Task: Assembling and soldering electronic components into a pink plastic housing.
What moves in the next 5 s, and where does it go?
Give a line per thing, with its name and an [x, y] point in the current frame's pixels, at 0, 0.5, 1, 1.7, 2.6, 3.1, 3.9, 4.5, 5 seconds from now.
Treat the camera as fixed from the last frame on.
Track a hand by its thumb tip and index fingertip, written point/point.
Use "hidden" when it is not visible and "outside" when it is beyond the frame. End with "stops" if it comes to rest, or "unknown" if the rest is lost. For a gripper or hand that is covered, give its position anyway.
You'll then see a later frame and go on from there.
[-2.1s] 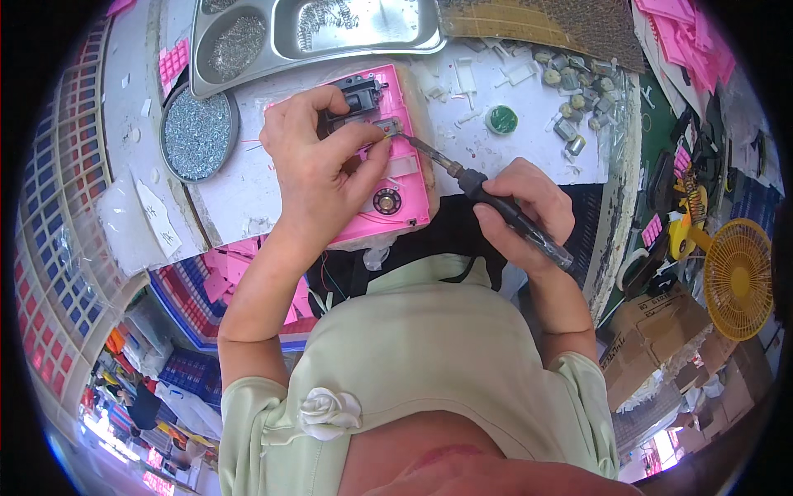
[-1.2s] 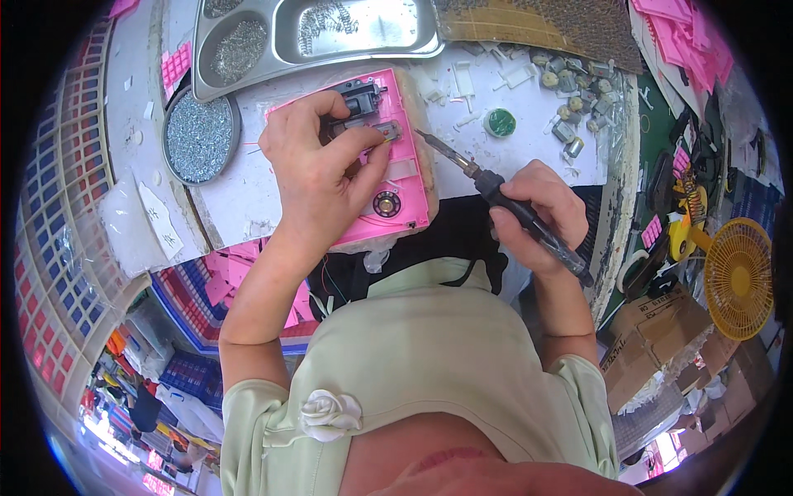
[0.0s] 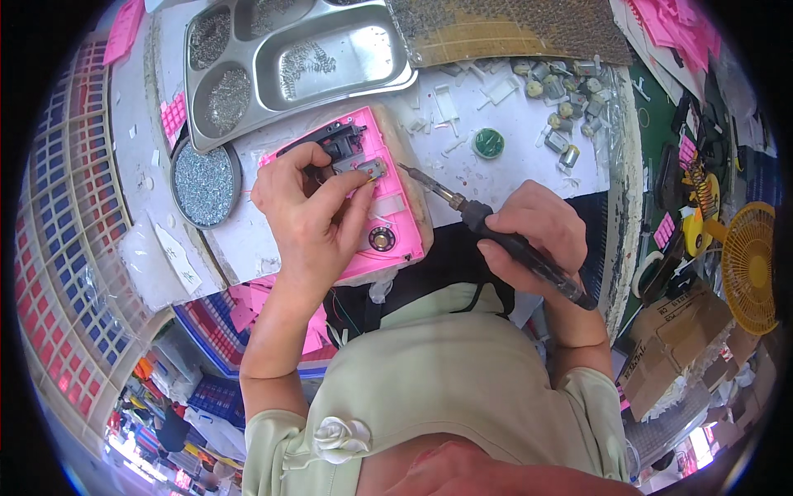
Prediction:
black soldering iron: [498, 232] [488, 228] [476, 223] [475, 223] [483, 205] [367, 146] [361, 153] [440, 169] [435, 220]
left hand: [359, 191]/[356, 178] [363, 180]/[358, 164] [366, 176]/[360, 171] [368, 176]/[362, 171] [274, 204]/[271, 195] [325, 180]/[326, 171] [328, 181]/[332, 174] [323, 180]/[318, 181] [324, 182]/[317, 182]
right hand: [479, 237]/[493, 218] [471, 231]/[481, 211] [457, 224]/[465, 205] [456, 226]/[467, 207] [472, 211]/[485, 189] [344, 169]/[324, 120] [334, 171]/[319, 126] [407, 179]/[407, 146] [419, 224]/[408, 203]

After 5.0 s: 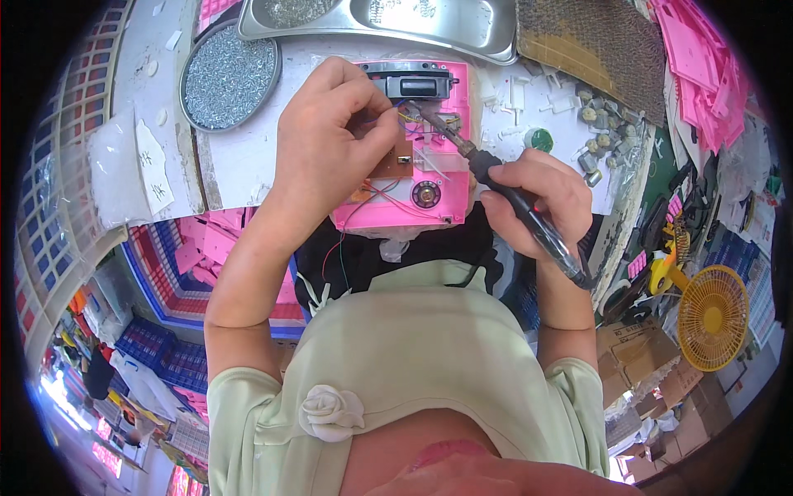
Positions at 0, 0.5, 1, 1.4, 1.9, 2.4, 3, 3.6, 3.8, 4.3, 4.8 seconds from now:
black soldering iron: [508, 190] [514, 181] [458, 112] [450, 114] [502, 122] [505, 188] [499, 182] stops
right hand: [480, 190]/[498, 165] [485, 190]/[507, 160] [426, 115]/[433, 66] [417, 117]/[426, 70] [457, 124]/[482, 84] [488, 186]/[501, 167] [477, 180]/[489, 161] [483, 178]/[494, 158] [480, 175]/[488, 155] [478, 169]/[483, 150] [480, 173]/[489, 154]

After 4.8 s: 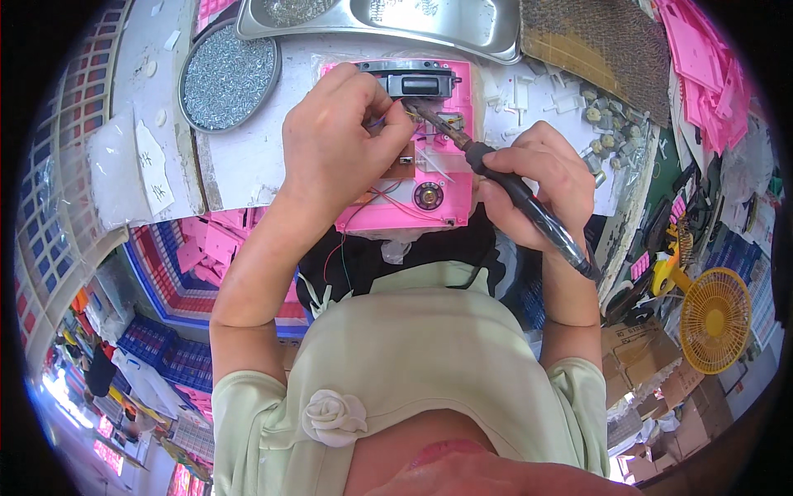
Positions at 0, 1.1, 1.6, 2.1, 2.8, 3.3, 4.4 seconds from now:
black soldering iron: [503, 180] [564, 199] [549, 189] [508, 180] [501, 177] [504, 177] [520, 187]
left hand: [393, 107]/[376, 115] [343, 106]/[331, 95] [393, 120]/[391, 112] [384, 117]/[375, 116] stops
right hand: [482, 174]/[492, 155] [548, 200]/[574, 182] [530, 188]/[556, 168] [489, 175]/[499, 151] [482, 169]/[489, 148] [482, 170]/[491, 149] [497, 183]/[515, 160]

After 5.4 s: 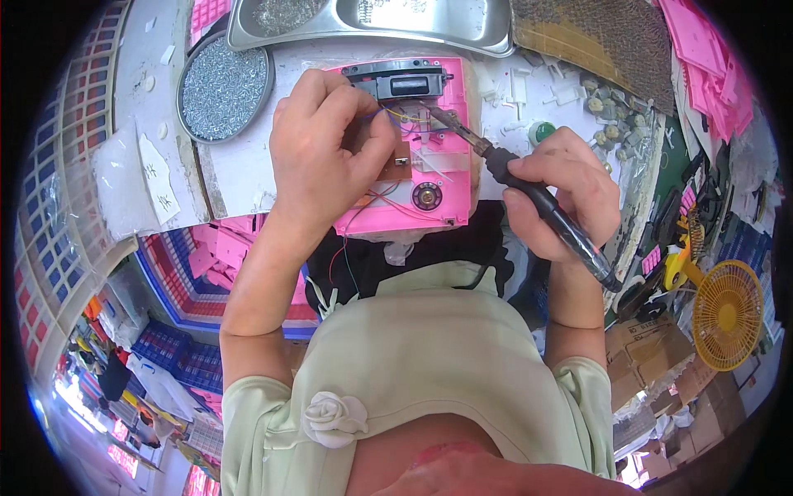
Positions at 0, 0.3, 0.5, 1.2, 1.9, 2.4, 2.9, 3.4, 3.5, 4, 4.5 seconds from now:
black soldering iron: [525, 187] [535, 189] [557, 189] [479, 141] [544, 230] [531, 230] [528, 232] [553, 236] [551, 235] [539, 234] [544, 235]
left hand: [378, 118]/[368, 114] [375, 118]/[367, 111] [404, 164]/[410, 145] [406, 156]/[406, 148] [403, 181]/[413, 169] [411, 180]/[412, 171] [406, 180]/[410, 169] [401, 183]/[411, 171] [402, 185]/[413, 171] [402, 188]/[415, 177] [403, 189]/[415, 178]
right hand: [502, 182]/[517, 160] [510, 184]/[526, 162] [529, 182]/[550, 162] [435, 155]/[436, 108] [520, 231]/[519, 210] [509, 228]/[505, 211] [507, 231]/[503, 212] [528, 236]/[528, 213] [525, 235]/[525, 215] [515, 230]/[514, 215] [509, 229]/[510, 206]

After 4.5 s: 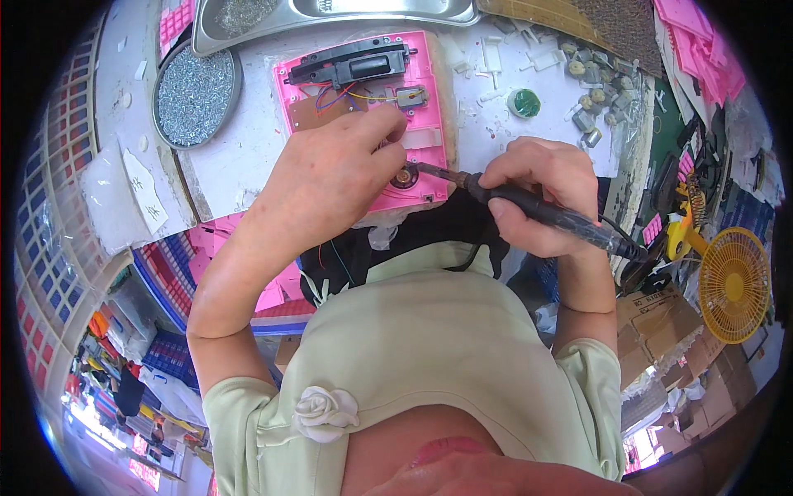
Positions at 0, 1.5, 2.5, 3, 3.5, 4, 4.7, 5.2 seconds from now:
black soldering iron: [520, 201] [701, 220] stops
left hand: [380, 171]/[390, 158] [367, 173]/[387, 151] [366, 195]/[389, 161] [366, 191]/[390, 155] [389, 146]/[414, 108] [398, 136]/[409, 102] [378, 129]/[383, 94] [346, 97]/[334, 78]
right hand: [492, 202]/[489, 176] [511, 149]/[512, 127] [415, 96]/[439, 88] [415, 96]/[437, 90] [427, 99]/[439, 100] [432, 98]/[446, 92] [432, 101]/[443, 86] [420, 86]/[430, 71]

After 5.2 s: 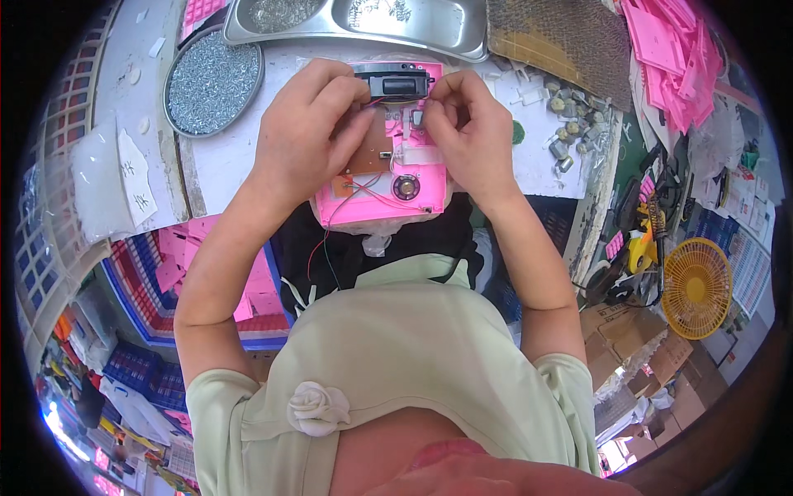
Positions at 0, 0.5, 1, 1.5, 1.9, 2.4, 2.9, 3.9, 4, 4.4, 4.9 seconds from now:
pink plastic back cover: hidden hidden hidden hidden [676, 67] [689, 76] [555, 111] [378, 135] [373, 138] stops
left hand: [364, 111]/[360, 91] [352, 107]/[355, 90] [368, 184]/[395, 162] [355, 190]/[381, 166] [352, 195]/[381, 165] [366, 194]/[390, 163] [374, 204]/[383, 149] [354, 177]/[313, 101] [346, 183]/[304, 110] [325, 185]/[309, 137] [217, 111]/[208, 102]
right hand: [426, 109]/[436, 97] [418, 192]/[417, 179] [397, 202]/[397, 182] [659, 86]/[660, 85] [666, 62]/[665, 63] [695, 104]/[688, 93] [593, 153]/[614, 110] [432, 178]/[441, 128] [430, 176]/[435, 127] [421, 179]/[417, 125] [343, 188]/[309, 135]

